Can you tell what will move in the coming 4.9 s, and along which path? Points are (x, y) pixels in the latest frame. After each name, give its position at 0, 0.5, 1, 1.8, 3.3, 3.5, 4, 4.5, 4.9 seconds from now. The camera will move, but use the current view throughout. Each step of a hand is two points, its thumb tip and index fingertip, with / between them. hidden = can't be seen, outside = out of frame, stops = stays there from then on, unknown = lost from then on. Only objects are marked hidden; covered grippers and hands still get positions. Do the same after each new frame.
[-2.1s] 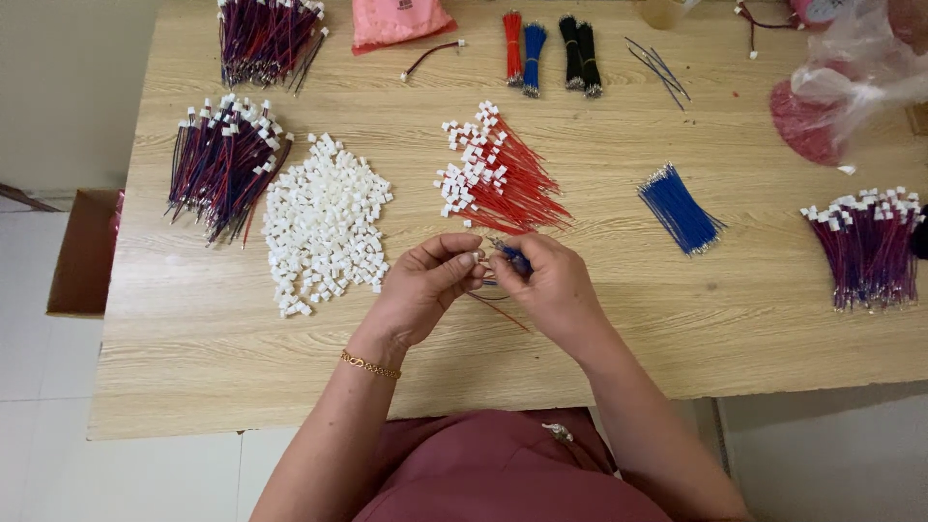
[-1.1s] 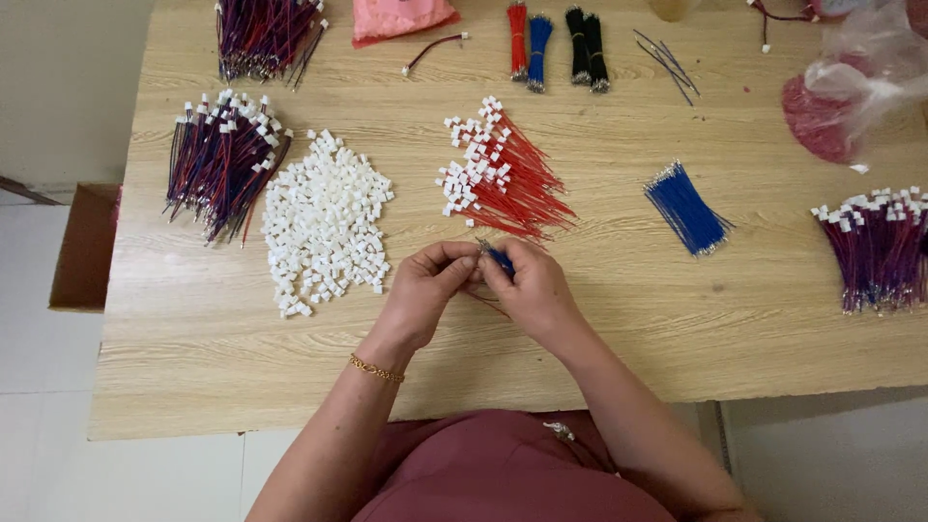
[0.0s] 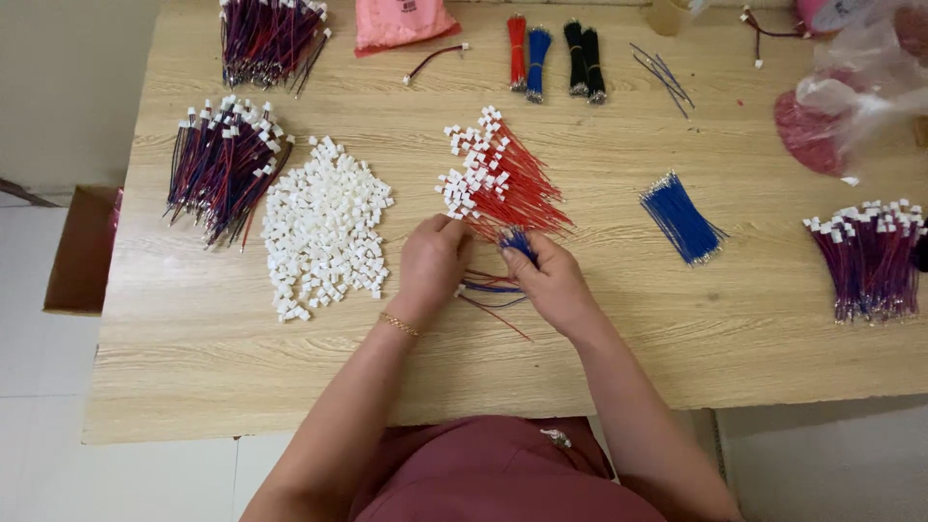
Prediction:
bunch of blue wires: (522, 246) (519, 259) (522, 259) (522, 256) (514, 260) (515, 259) (513, 259) (500, 260) (552, 219)
red wire with white connector: (490, 238) (493, 261) (490, 272) (488, 268) (488, 273) (489, 272) (487, 272) (480, 274) (487, 272)
left hand: (469, 241)/(470, 237) (486, 257)/(486, 243) (483, 255)/(486, 246) (477, 254)/(482, 244) (474, 262)/(480, 242) (474, 261)/(479, 242) (477, 260)/(480, 242) (474, 265)/(475, 249) (450, 264)/(451, 253)
right hand: (508, 248)/(510, 255) (492, 260)/(493, 251) (499, 261)/(502, 258) (499, 258)/(501, 259) (496, 265)/(502, 262) (497, 264)/(504, 262) (496, 264)/(504, 258) (482, 267)/(489, 262) (536, 225)/(524, 230)

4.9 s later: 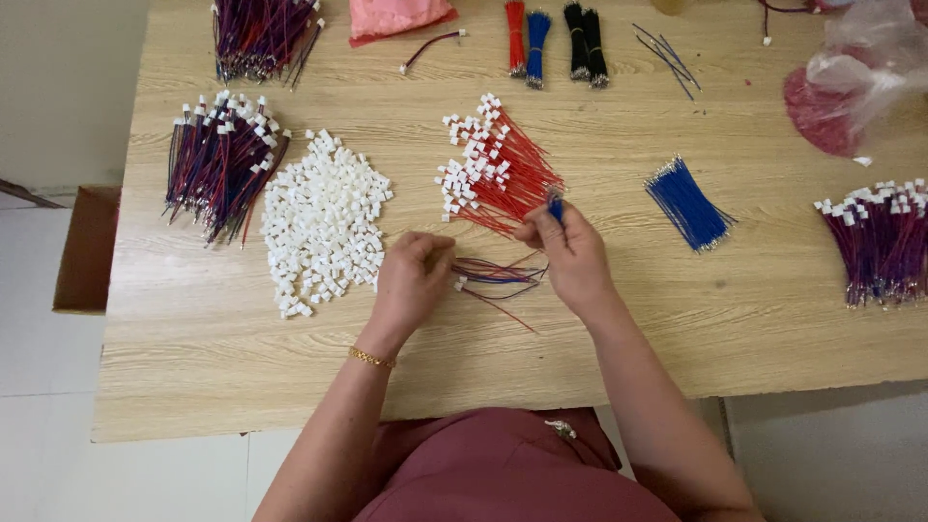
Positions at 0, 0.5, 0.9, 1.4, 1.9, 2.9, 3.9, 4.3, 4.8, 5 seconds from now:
bunch of blue wires: (555, 209) (531, 228) (520, 236) (509, 245) (526, 249) (519, 250) (610, 217) (599, 210) (566, 211) (555, 213)
red wire with white connector: hidden (485, 225) (486, 228) (489, 247) (488, 249) (490, 258) (497, 263) (502, 262) (502, 262) hidden
red wire with white connector: hidden hidden hidden hidden hidden hidden hidden (507, 222) (503, 218) (489, 221)
left hand: (452, 257)/(453, 245) (455, 223)/(456, 215) (450, 226)/(458, 220) (480, 244)/(482, 238) (471, 249)/(477, 230) (478, 256)/(479, 235) (456, 255)/(459, 241) (476, 211)/(474, 202) (465, 205)/(470, 196) (450, 213)/(453, 206)
right hand: (539, 215)/(527, 221) (525, 231)/(522, 243) (510, 240)/(506, 247) (495, 244)/(492, 244) (498, 251)/(500, 244) (497, 252)/(505, 254) (595, 214)/(587, 208) (591, 212)/(580, 211) (564, 213)/(548, 215) (552, 216)/(537, 215)

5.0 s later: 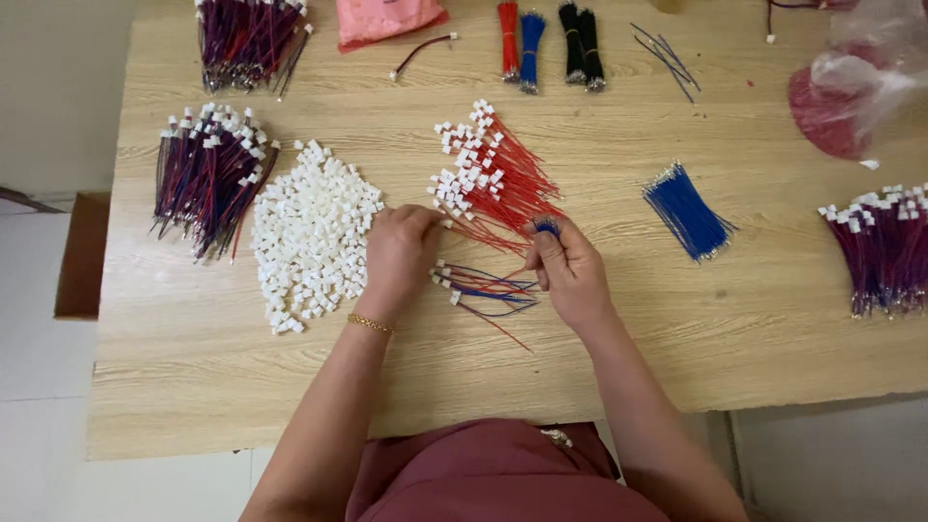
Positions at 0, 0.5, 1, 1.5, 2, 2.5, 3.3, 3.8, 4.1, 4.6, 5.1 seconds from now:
bunch of blue wires: (547, 229) (516, 243) (513, 258) (507, 274) (510, 271) (505, 271) (499, 270) (490, 272) (512, 241) (518, 237) (515, 251)
red wire with white connector: (480, 235) (479, 237) (461, 258) (478, 280) (480, 280) (476, 280) (474, 283) (472, 281) (477, 275) (481, 276) hidden
left hand: (441, 226)/(444, 220) (454, 234)/(451, 223) (448, 257)/(450, 244) (467, 274)/(471, 264) (461, 270)/(467, 253) (461, 271)/(469, 255) (458, 273)/(465, 256) (466, 271)/(470, 260) (446, 267)/(449, 253) (452, 228)/(449, 225) (447, 249)/(451, 237)
right hand: (544, 232)/(528, 231) (513, 248)/(507, 253) (501, 258)/(498, 262) (489, 279)/(489, 275) (487, 275)/(497, 273) (482, 279)/(491, 275) (477, 280)/(494, 280) (476, 277)/(486, 275) (499, 252)/(495, 263) (507, 239)/(508, 255) (491, 253)/(494, 258)

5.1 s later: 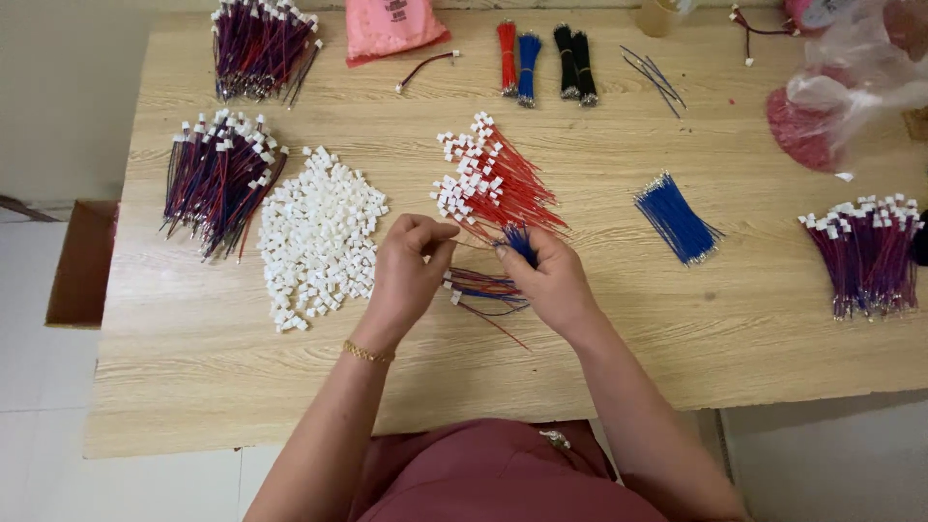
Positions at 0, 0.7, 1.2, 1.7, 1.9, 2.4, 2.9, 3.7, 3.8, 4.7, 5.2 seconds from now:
bunch of blue wires: (519, 245) (512, 261) (506, 262) (497, 264) (491, 262) (551, 213) (527, 233) (528, 244) (524, 247) (518, 261) (515, 262)
red wire with white connector: (476, 245) (483, 264) (480, 268) (477, 270) (473, 271) (496, 269) hidden hidden hidden hidden hidden
red wire with white connector: hidden hidden hidden hidden hidden hidden (492, 242) (493, 246) (491, 249) (491, 265) (488, 266)
left hand: (453, 246)/(457, 234) (467, 261)/(472, 247) (467, 263)/(471, 250) (469, 264)/(471, 252) (469, 265)/(471, 252) (468, 231)/(471, 225) (475, 225)/(473, 226) (475, 232)/(481, 226) (476, 240)/(484, 231) (473, 256)/(484, 245) (473, 255)/(482, 246)
right hand: (497, 246)/(499, 251) (491, 262)/(492, 261) (489, 264)/(494, 266) (480, 263)/(488, 263) (477, 266)/(484, 266) (542, 218)/(529, 229) (512, 233)/(512, 238) (511, 249)/(511, 243) (507, 253)/(509, 246) (498, 263)/(501, 257) (498, 263)/(502, 257)

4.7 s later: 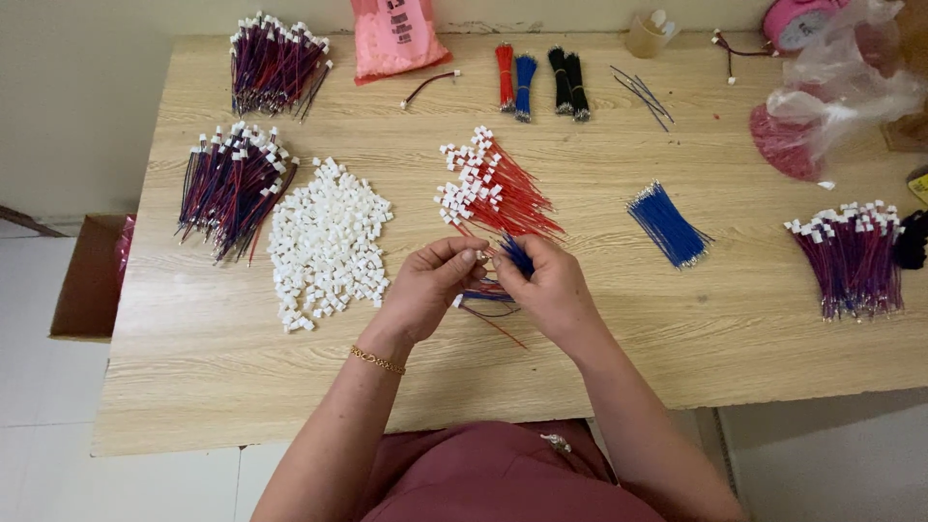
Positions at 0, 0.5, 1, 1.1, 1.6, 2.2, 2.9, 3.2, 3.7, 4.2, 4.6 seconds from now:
bunch of blue wires: (516, 257) (513, 258) (504, 260) (497, 259) (550, 213) (520, 227) (515, 238) (508, 250) (512, 258) stops
red wire with white connector: hidden hidden hidden hidden hidden (487, 235) (489, 227) (493, 250) (490, 264) stops
left hand: (474, 253)/(484, 244) (473, 253)/(482, 245) (477, 257)/(485, 249) (475, 260)/(482, 252) (453, 241)/(456, 233) (465, 230)/(463, 228) (463, 224)/(469, 215) (487, 250)/(489, 241) (478, 253)/(486, 250) (470, 245)/(480, 255) (471, 245)/(481, 255)
right hand: (497, 259)/(500, 254) (497, 258)/(501, 253) (484, 260)/(497, 254) (481, 262)/(492, 255) (538, 218)/(524, 223) (515, 227)/(512, 242) (507, 239)/(503, 253) (499, 252)/(496, 257) (499, 262)/(500, 260) stops

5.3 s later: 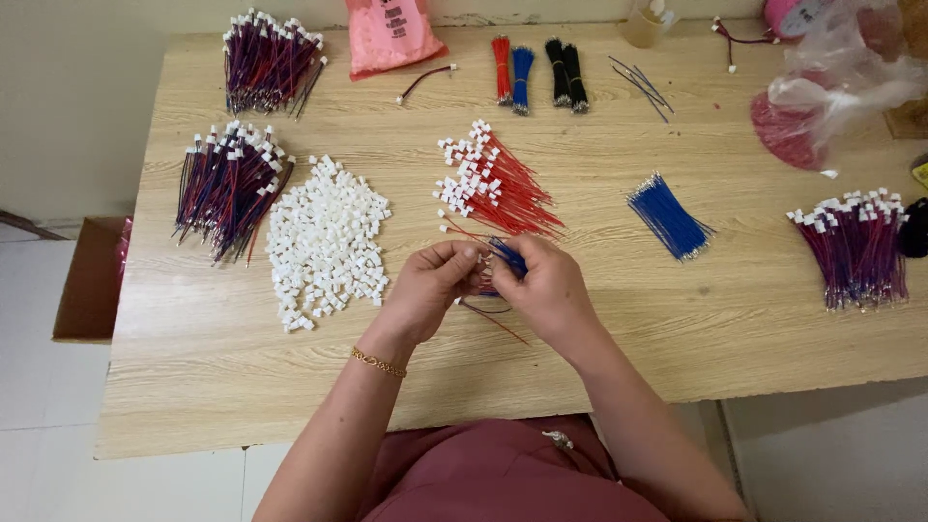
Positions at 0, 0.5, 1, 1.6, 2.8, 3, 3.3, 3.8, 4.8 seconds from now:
bunch of blue wires: (509, 257) (488, 261) (524, 217) (498, 240) (510, 254) (511, 254) (504, 256) (525, 225) (505, 251)
red wire with white connector: (476, 235) (476, 235) (479, 236) (484, 250) (482, 266) (483, 266) (482, 269) (486, 265) hidden
red wire with white connector: (465, 232) (465, 232) (465, 232) (465, 232) (465, 232) (465, 232) (465, 232) (465, 232) (485, 252)
left hand: (478, 247)/(487, 254) (467, 254)/(473, 258) (450, 235)/(449, 227) (473, 246)/(476, 235) (467, 250)/(479, 248) (467, 250)/(480, 248) (476, 254)/(485, 250) (461, 253)/(465, 251) (474, 253)/(477, 241)
right hand: (491, 259)/(501, 255) (475, 262)/(480, 256) (518, 227)/(510, 234) (494, 244)/(492, 250) (491, 262)/(496, 260) (490, 261)/(496, 261) (487, 263)/(498, 260) (512, 237)/(504, 245) (497, 255)/(493, 256)

